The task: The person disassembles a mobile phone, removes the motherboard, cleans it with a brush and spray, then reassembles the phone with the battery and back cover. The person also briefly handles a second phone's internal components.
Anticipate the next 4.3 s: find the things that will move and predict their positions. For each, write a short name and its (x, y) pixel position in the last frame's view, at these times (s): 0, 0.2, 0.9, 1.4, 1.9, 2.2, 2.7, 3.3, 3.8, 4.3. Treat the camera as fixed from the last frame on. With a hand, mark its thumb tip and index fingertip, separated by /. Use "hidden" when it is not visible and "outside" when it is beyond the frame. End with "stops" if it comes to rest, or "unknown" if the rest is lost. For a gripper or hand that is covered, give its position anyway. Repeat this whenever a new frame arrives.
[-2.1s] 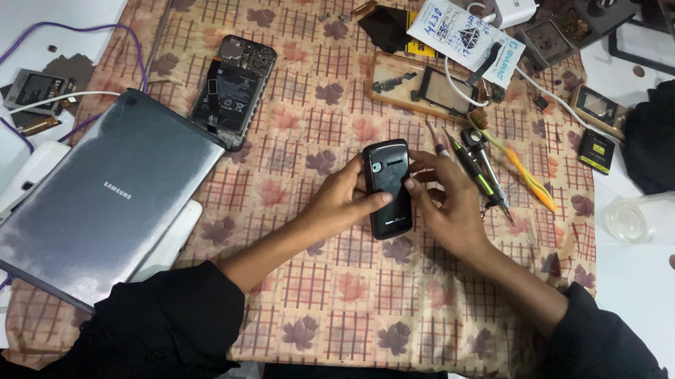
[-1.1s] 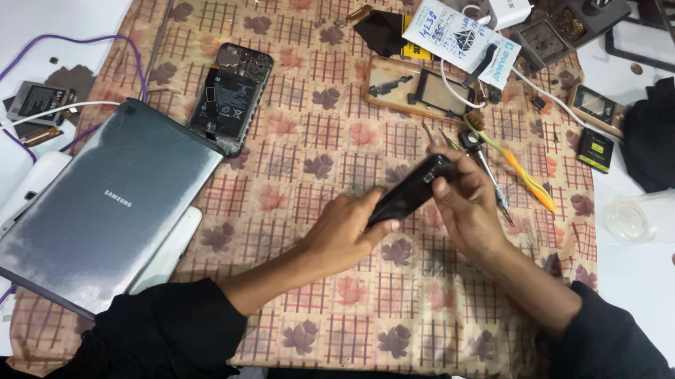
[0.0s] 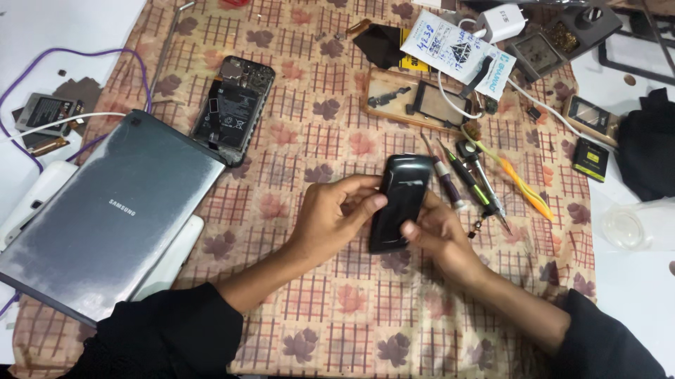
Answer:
small black keypad phone: (399, 203) (407, 195) (404, 176) (373, 193) (370, 191) (373, 190) (373, 190) (369, 195) (366, 194) (376, 197)
black phone back cover: (399, 203) (411, 199) (402, 177) hidden hidden hidden hidden hidden hidden hidden
left hand: (381, 202)/(384, 184) (401, 226)/(394, 193) (393, 222)/(384, 159) (376, 203)/(348, 141) (386, 204)/(336, 134) (389, 212)/(339, 135) (393, 226)/(325, 149) (387, 237)/(330, 152) (387, 232)/(332, 150) (379, 237)/(353, 140)
right hand: (403, 229)/(397, 206) (398, 224)/(406, 201) (436, 196)/(431, 177) (406, 224)/(407, 188) (401, 238)/(397, 210) (400, 243)/(403, 208) (409, 231)/(406, 201) (409, 234)/(404, 214) (411, 233)/(406, 212) (383, 247)/(391, 189)

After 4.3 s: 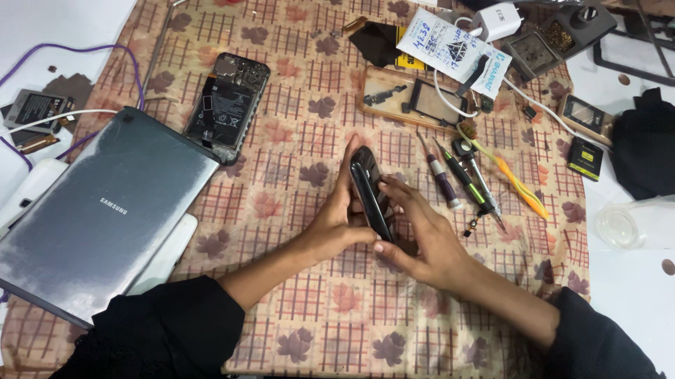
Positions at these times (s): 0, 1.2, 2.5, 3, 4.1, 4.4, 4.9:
small black keypad phone: (371, 196) (378, 196) (378, 202) (379, 201) (373, 209) (365, 205) (362, 205)
black phone back cover: hidden hidden hidden hidden (403, 188) (461, 164) (530, 135)
red phone battery: hidden hidden hidden hidden (386, 220) (373, 219) (365, 220)
left hand: (375, 235)/(349, 138) (390, 230)/(348, 146) (386, 217)/(343, 150) (394, 229)/(350, 145) (383, 240)/(354, 156) (367, 220)/(377, 178) (364, 195)/(369, 169)
right hand: (379, 246)/(387, 188) (397, 244)/(401, 205) (385, 253)/(389, 193) (408, 243)/(396, 194) (436, 217)/(444, 174) (516, 160)/(503, 134) (537, 136)/(532, 133)

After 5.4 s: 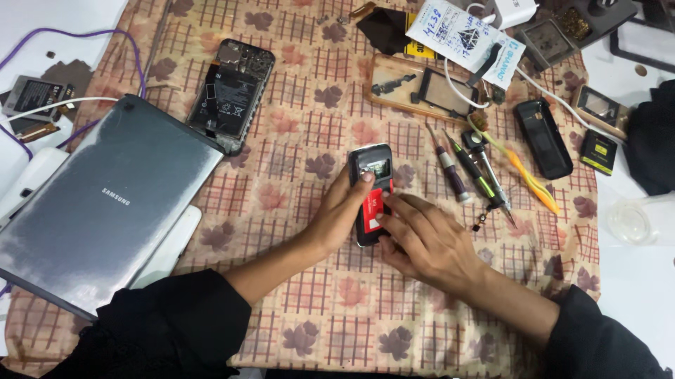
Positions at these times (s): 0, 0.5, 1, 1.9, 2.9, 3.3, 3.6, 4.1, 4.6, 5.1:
small black keypad phone: (371, 196) (375, 202) (375, 198) (373, 197) (374, 199) (369, 191) (375, 196) (395, 221) (409, 215) (411, 189)
black phone back cover: (543, 139) (543, 139) (543, 139) (543, 139) (531, 116) (407, 187) (376, 198) (395, 221) (410, 216) (412, 192)
red phone battery: (372, 211) (384, 206) (387, 206) (386, 205) (371, 212) (369, 205) hidden hidden hidden hidden
left hand: (366, 174)/(381, 160) (367, 178)/(383, 164) (365, 175)/(378, 158) (365, 175)/(378, 156) (388, 198)/(381, 164) (350, 164)/(371, 154) (376, 177)/(380, 152) (402, 232)/(406, 190) (404, 236)/(393, 225) (391, 205)/(387, 179)
right hand: (386, 235)/(385, 212) (382, 239)/(393, 216) (388, 238)/(387, 215) (392, 234)/(386, 217) (529, 130)/(534, 131) (432, 186)/(429, 168) (402, 195)/(401, 166) (406, 193)/(396, 168) (427, 189)/(419, 173) (443, 188)/(435, 169)

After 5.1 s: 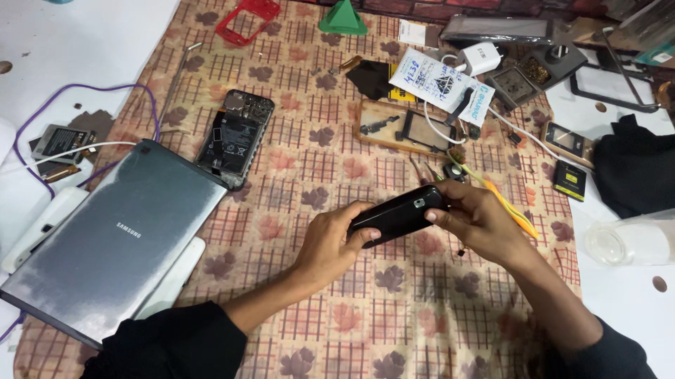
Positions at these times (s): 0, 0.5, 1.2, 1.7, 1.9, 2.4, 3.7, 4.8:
small black keypad phone: (398, 216) (396, 200) (382, 209) (404, 215) (402, 211) (298, 134) (303, 99) (303, 99)
black phone back cover: (399, 218) (396, 201) hidden hidden hidden (298, 134) (303, 99) (303, 99)
opened smartphone with exposed internals: (235, 138) (235, 138) (235, 138) (235, 138) (235, 138) (235, 138) (236, 125) (371, 247)
purple screwdriver with white cap: (424, 185) (424, 185) (424, 185) (424, 185) (424, 185) (424, 185) (424, 185) (431, 200)
left hand: (381, 231)/(377, 208) (370, 221)/(370, 211) (349, 205)/(359, 180) (375, 226)/(373, 211) (375, 224)/(373, 200) (283, 157)/(301, 132) (245, 107)/(227, 88) (363, 233)/(332, 211)
right hand: (428, 214)/(420, 197) (434, 200)/(434, 193) (422, 216)/(404, 197) (433, 210)/(436, 203) (435, 209)/(437, 201) (403, 226)/(396, 200) (385, 271)/(370, 251) (434, 206)/(441, 192)

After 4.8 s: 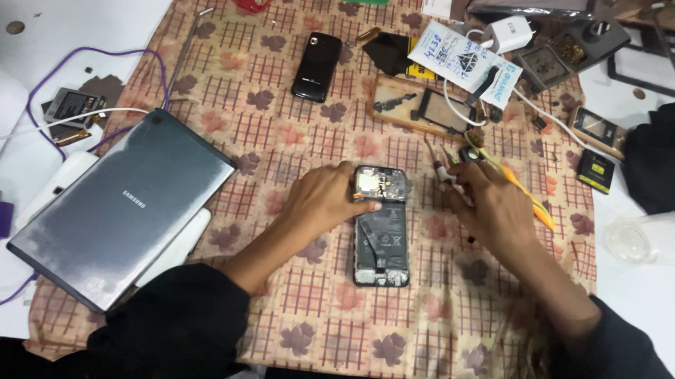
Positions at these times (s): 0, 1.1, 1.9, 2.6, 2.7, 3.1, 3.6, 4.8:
opened smartphone with exposed internals: (381, 225) (384, 227) (388, 227) (388, 227) (388, 229) (389, 237) stops
purple screwdriver with white cap: (447, 182) (476, 179) (461, 184) (443, 213) (455, 213) (471, 172) (457, 122) (454, 138)
left hand: (373, 212)/(344, 188) (366, 198)/(361, 193) (372, 267)/(371, 212) (370, 269)/(371, 211) (376, 264)/(377, 175) (372, 271)/(375, 181) (377, 268)/(372, 176) (378, 235)/(378, 186)
right hand: (450, 189)/(458, 175) (474, 183)/(462, 179) (446, 193)/(439, 186) (433, 245)/(468, 216) (446, 231)/(488, 212) (458, 193)/(499, 174) (442, 160)/(471, 130) (436, 182)/(472, 138)

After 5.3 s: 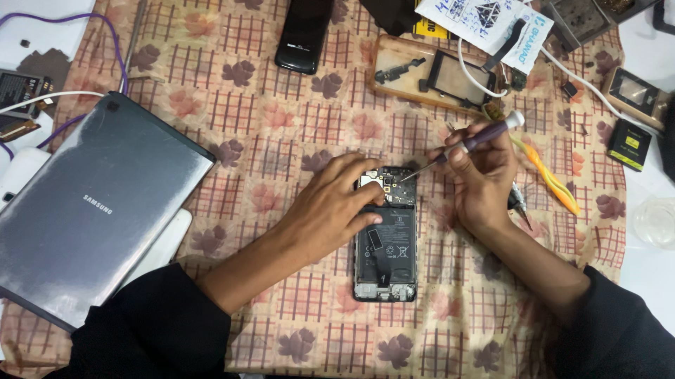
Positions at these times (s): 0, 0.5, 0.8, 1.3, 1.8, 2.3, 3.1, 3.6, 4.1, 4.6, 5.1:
purple screwdriver with white cap: (480, 138) (481, 213) (486, 248) (477, 271) (448, 284) (460, 278) (491, 187) (485, 228) (472, 260) (487, 247) (477, 267)
left hand: (377, 222)/(373, 200) (353, 217)/(371, 214) (354, 213)/(370, 212) (357, 221)/(367, 217) (355, 215)/(371, 216) (363, 229)/(364, 148) (363, 230)/(367, 151) (363, 230)/(364, 151) (362, 230)/(366, 153) (363, 230)/(367, 153) (363, 230)/(372, 164)
right hand: (453, 150)/(469, 133) (435, 219)/(444, 211) (439, 233)/(446, 241) (434, 260)/(442, 247) (419, 263)/(428, 260) (420, 258)/(426, 254) (457, 191)/(467, 185) (440, 221)/(448, 220) (435, 239)/(435, 240) (445, 238)/(442, 237) (439, 231)/(431, 232)

